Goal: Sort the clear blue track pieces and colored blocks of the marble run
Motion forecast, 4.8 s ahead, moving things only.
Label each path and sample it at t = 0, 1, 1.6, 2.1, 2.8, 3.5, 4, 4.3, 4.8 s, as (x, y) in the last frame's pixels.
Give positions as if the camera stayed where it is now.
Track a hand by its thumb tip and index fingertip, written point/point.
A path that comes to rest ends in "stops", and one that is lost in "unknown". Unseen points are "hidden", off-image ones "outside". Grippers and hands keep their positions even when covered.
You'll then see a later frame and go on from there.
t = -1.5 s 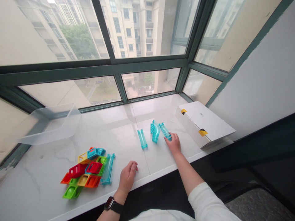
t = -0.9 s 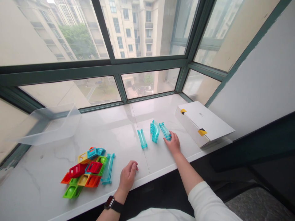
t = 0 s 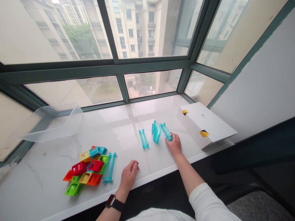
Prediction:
clear blue straight track piece: (110, 167) (110, 167) (110, 167) (110, 167) (110, 167) (110, 167) (111, 167) (109, 166) (138, 158)
left hand: (136, 164)/(138, 166) (136, 164)/(139, 166) (136, 164)/(139, 166) (136, 164)/(139, 167) (137, 166)/(138, 170) (109, 182)/(110, 175) (109, 179)/(110, 175) (110, 178)/(110, 177) (136, 172)/(137, 170)
right hand: (167, 138)/(170, 134) (167, 138)/(170, 135) (166, 138)/(170, 134) (166, 139)/(171, 134) (148, 161)/(148, 164) (139, 164)/(139, 167) stops

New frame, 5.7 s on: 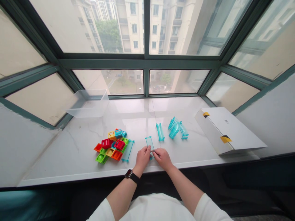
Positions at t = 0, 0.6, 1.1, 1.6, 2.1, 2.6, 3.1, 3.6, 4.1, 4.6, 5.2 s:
clear blue straight track piece: (150, 146) (147, 148) (154, 143) (151, 141) (158, 133) (160, 131) stops
left hand: (150, 146)/(150, 154) (138, 141)/(143, 146) (154, 156)/(154, 154) (153, 153)/(153, 152) (157, 145)/(158, 143) (159, 138)/(160, 137) (159, 138)/(159, 137) (159, 138)/(159, 138) (159, 138)/(159, 138) (158, 139)/(159, 137) (151, 148)/(149, 154)
right hand: (154, 152)/(153, 156) (155, 151)/(153, 153) (158, 150)/(155, 146) (156, 151)/(153, 144) (162, 145)/(161, 143) (165, 137)/(164, 136) (165, 136)/(163, 135) (165, 136)/(163, 135) (165, 137)/(163, 135) (165, 141)/(167, 137) (158, 150)/(157, 151)

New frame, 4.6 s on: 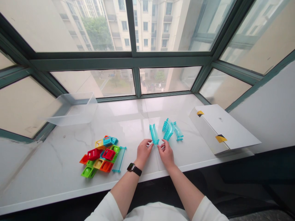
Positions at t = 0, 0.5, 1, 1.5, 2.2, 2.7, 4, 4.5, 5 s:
red cube block: (94, 154) (94, 154) (94, 154) (94, 154) (95, 154) (95, 159) (121, 162) (122, 161) (131, 160)
left hand: (152, 144)/(152, 142) (144, 155)/(143, 162) (137, 170)/(136, 177) (92, 165)/(90, 162) (98, 154)/(96, 148) (97, 160)/(97, 150) (117, 162)/(119, 155) (121, 162)/(123, 153) (134, 157)/(134, 155)
right hand: (159, 145)/(162, 141) (152, 156)/(151, 157) (149, 160)/(147, 162) (149, 160)/(147, 162) (149, 159)/(147, 161) (149, 160)/(147, 161) (149, 160)/(147, 161) (149, 160)/(147, 161) (143, 163)/(141, 157)

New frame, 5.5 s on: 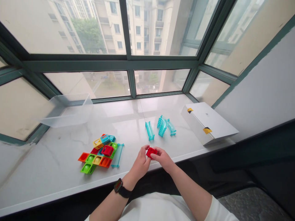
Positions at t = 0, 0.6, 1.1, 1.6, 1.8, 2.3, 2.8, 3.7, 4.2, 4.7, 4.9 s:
red cube block: (152, 153) (167, 141) (165, 142) stops
red cube block: (107, 150) (107, 150) (107, 150) (107, 150) (107, 150) (107, 150) (107, 150) (107, 150) (107, 150) (110, 151) (129, 152)
left hand: (149, 157)/(149, 147) (143, 158)/(146, 153) (143, 159)/(146, 154) (143, 159)/(146, 154) (143, 159)/(146, 154) (140, 158)/(146, 154) (141, 159)/(145, 154) (110, 155)/(105, 152) (111, 153)/(105, 151) (113, 154)/(110, 151) (127, 152)/(129, 148)
right hand: (151, 154)/(149, 151) (166, 144)/(167, 139) (164, 146)/(165, 141) (164, 146)/(165, 142) (164, 146)/(165, 142) (150, 154)/(147, 154) (148, 153)/(146, 153) stops

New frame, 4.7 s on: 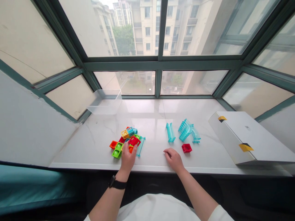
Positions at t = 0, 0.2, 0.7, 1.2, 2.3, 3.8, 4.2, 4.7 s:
red cube block: (134, 142) (150, 147) (161, 153) (160, 152) (160, 154) (199, 154) (195, 146) (191, 145)
left hand: (136, 145)/(133, 142) (148, 147)/(149, 144) (158, 150)/(161, 151) (157, 149)/(161, 151) (160, 153)/(160, 150) (186, 153)/(184, 143) (184, 151)/(184, 144) (183, 151)/(184, 144)
right hand: (167, 153)/(164, 153) (167, 153)/(164, 153) (164, 158)/(160, 154) (165, 156)/(161, 150) (165, 158)/(161, 148) (197, 157)/(200, 151) (193, 149)/(195, 141) (191, 149)/(190, 140)

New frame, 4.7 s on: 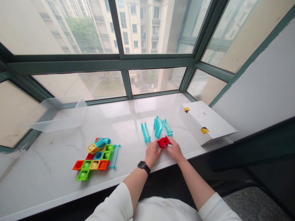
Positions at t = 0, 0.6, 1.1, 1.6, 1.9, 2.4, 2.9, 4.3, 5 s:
right hand: (166, 145)/(165, 136) (165, 145)/(164, 136) (165, 145)/(165, 139) (165, 146)/(164, 139) (165, 146)/(165, 139) (165, 146)/(165, 139) (166, 146)/(165, 139) (151, 152)/(149, 147) (140, 154)/(136, 153)

